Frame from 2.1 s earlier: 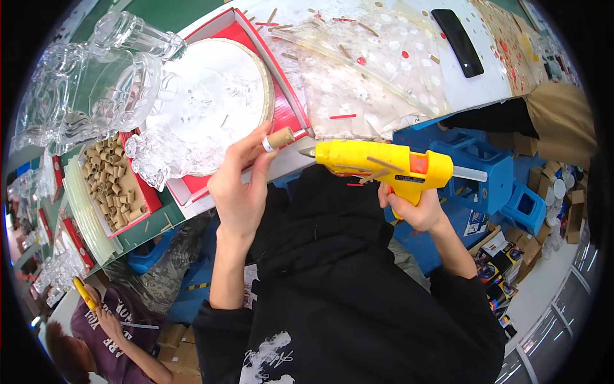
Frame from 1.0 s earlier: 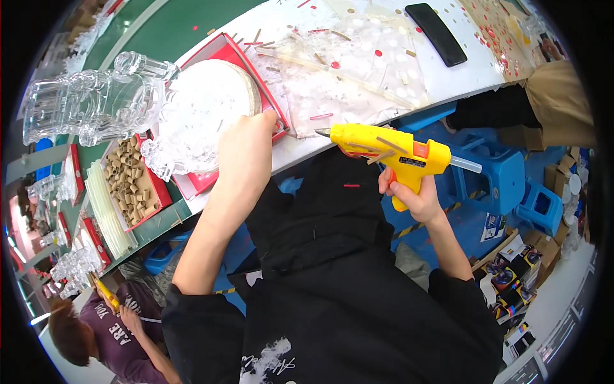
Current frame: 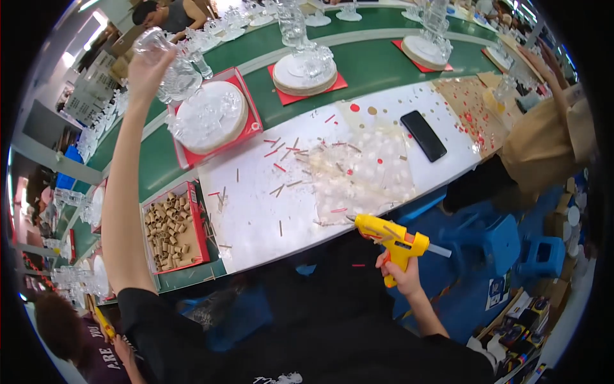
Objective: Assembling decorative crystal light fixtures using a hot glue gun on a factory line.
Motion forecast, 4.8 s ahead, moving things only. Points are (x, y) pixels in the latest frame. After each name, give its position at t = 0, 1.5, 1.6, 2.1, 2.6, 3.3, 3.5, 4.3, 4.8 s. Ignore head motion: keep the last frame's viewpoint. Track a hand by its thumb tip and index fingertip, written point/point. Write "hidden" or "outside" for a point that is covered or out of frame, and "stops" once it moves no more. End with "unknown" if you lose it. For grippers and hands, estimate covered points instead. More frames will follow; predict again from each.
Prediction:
yellow hot glue gun: (395, 241) (321, 267) (331, 265) (394, 258) (416, 251) (292, 212) (280, 214) (293, 202) (324, 181)
crystal fixture in red box tray: (203, 108) hidden hidden (163, 179) stops
red cardboard box tray: hidden (292, 375) (285, 372) (166, 348) (263, 204) (272, 232) (268, 235) (269, 233) (273, 232)
left hand: (175, 50)/(167, 46) (291, 366)/(283, 364) (281, 369)/(274, 365) (234, 367)/(230, 360) (301, 211)/(309, 194) (239, 233)/(220, 212) (235, 233)/(217, 213) stops
right hand: (384, 265)/(388, 243) (332, 287)/(322, 266) (342, 286)/(329, 264) (385, 283)/(377, 259) (402, 273)/(400, 254) (291, 233)/(288, 213) (282, 231)/(279, 213) (298, 219)/(293, 207) (322, 201)/(327, 197)

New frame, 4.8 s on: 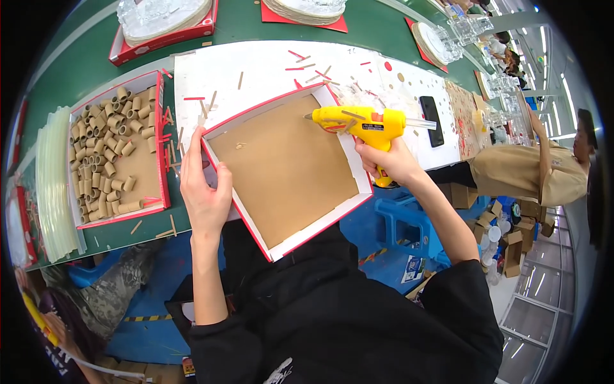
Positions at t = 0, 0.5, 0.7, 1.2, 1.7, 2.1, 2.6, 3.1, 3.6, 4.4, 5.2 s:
yellow hot glue gun: (365, 127) (366, 124) (366, 144) (355, 172) (358, 169) (348, 211) (339, 217) (358, 213) (397, 192) (395, 190) (398, 202)
right hand: (357, 149)/(359, 145) (359, 148)/(361, 144) (364, 169)/(359, 153) (353, 194)/(354, 191) (358, 193)/(358, 188) (352, 240)/(341, 223) (343, 243)/(337, 225) (364, 239)/(353, 220) (394, 218)/(393, 211) (393, 213)/(393, 208) (395, 228)/(390, 203)

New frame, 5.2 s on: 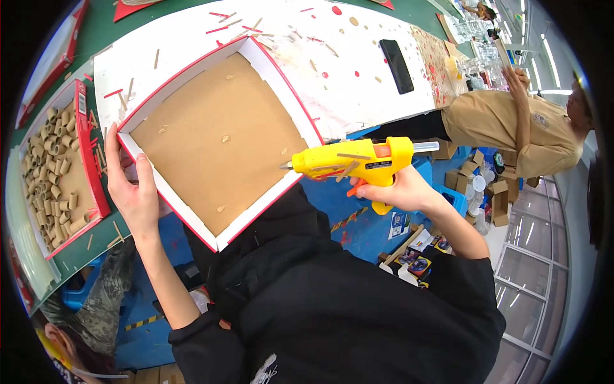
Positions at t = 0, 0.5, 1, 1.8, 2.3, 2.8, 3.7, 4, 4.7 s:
yellow hot glue gun: (360, 161) (359, 158) (353, 154) (359, 64) (339, 67) (355, 61) stops
red cardboard box tray: hidden hidden (219, 142) (228, 141) (228, 141) (228, 141) (208, 143) (205, 150) (212, 135)
crystal fixture on round white base: (137, 5) (137, 5) (137, 5) (137, 5) hidden (123, 112) (171, 121) (154, 110) (164, 110)
right hand: (361, 192)/(352, 163) (359, 180)/(352, 165) (351, 175)/(348, 163) (352, 72)/(345, 78) (336, 81)/(337, 94) (353, 89)/(353, 94) (283, 158)/(284, 135) (225, 71)/(213, 61) (203, 100)/(200, 84)

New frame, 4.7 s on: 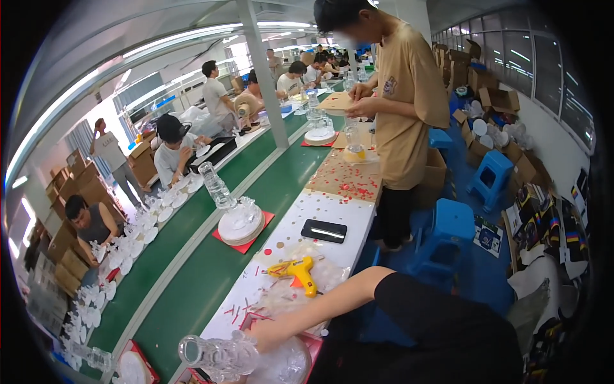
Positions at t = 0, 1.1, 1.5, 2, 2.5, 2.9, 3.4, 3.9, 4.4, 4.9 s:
yellow hot glue gun: (297, 272) (297, 272) (297, 272) (297, 272) (297, 272) (297, 272) (295, 270) (303, 250) (309, 333) (310, 334)
red cardboard box tray: (288, 357) (263, 365) (263, 363) (321, 373) (263, 365) (247, 352) stops
crystal fixture on round white base: (254, 360) (245, 360) (245, 358) (338, 353) (249, 347) (208, 345) stops
small cardboard tube: hidden hidden hidden hidden hidden hidden hidden outside (260, 379) (262, 379)
left hand: (242, 343)/(242, 336) outside outside outside/(288, 383) outside outside outside outside (257, 383)/(253, 376) (261, 383)/(256, 377)
right hand: (259, 349)/(253, 343) (311, 353)/(309, 344) (231, 371)/(199, 337) outside/(260, 366) (239, 332)/(220, 281) (206, 327)/(190, 306) (305, 284)/(315, 276) (315, 262)/(312, 266) (340, 343)/(303, 336) unknown

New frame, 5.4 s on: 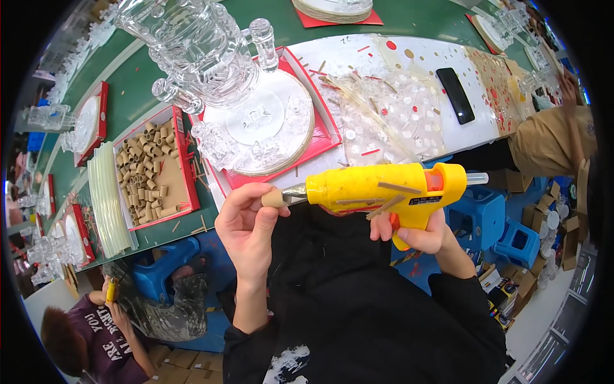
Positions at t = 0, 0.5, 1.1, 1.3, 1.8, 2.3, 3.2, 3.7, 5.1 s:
yellow hot glue gun: (393, 193) (397, 194) (401, 197) (414, 115) (400, 102) (400, 102) (400, 102) (400, 102) (438, 107)
small cardboard tube: (273, 199) (278, 200) (276, 198) (276, 189) (314, 185) (403, 161) (336, 152) (333, 155) (297, 174)
small white cap: hidden hidden hidden (349, 134) (349, 134) (349, 134) (318, 158) (323, 158) (287, 176)
left hand: (272, 207)/(266, 186) (277, 211)/(264, 187) (275, 205)/(265, 186) (277, 198)/(270, 178) (320, 195)/(312, 176) (356, 145)/(353, 122) (318, 165)/(315, 149) (319, 165)/(319, 149) (283, 182)/(285, 166)
right hand: (400, 236)/(382, 187) (404, 233)/(384, 183) (407, 235)/(390, 186) (422, 129)/(404, 117) (392, 170)/(382, 163) (414, 167)/(400, 155) (345, 156)/(339, 144) (342, 160)/(337, 147) (429, 135)/(417, 117)

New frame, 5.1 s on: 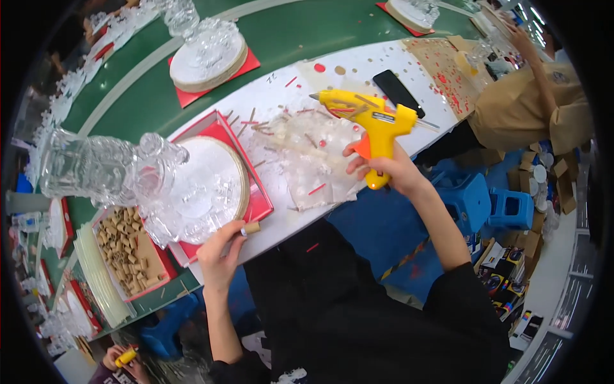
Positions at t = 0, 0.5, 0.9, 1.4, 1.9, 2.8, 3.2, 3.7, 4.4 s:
yellow hot glue gun: (374, 121) (334, 211) (330, 211) (326, 207) (330, 212) (329, 217) (332, 219) (350, 202) (356, 197)
small cardboard tube: (252, 228) (248, 218) (249, 219) (250, 220) (250, 220) (251, 218) (249, 215) (253, 209) (265, 204)
small white cap: (244, 231) (240, 223) (241, 224) (242, 225) (241, 225) (244, 224) (242, 222) (246, 214) hidden
right hand: (370, 155)/(356, 138) (341, 239)/(330, 228) (336, 237)/(333, 235) (331, 234)/(329, 232) (335, 238)/(333, 236) (331, 244)/(327, 231) (333, 244)/(324, 224) (347, 230)/(341, 215) (352, 223)/(345, 203)

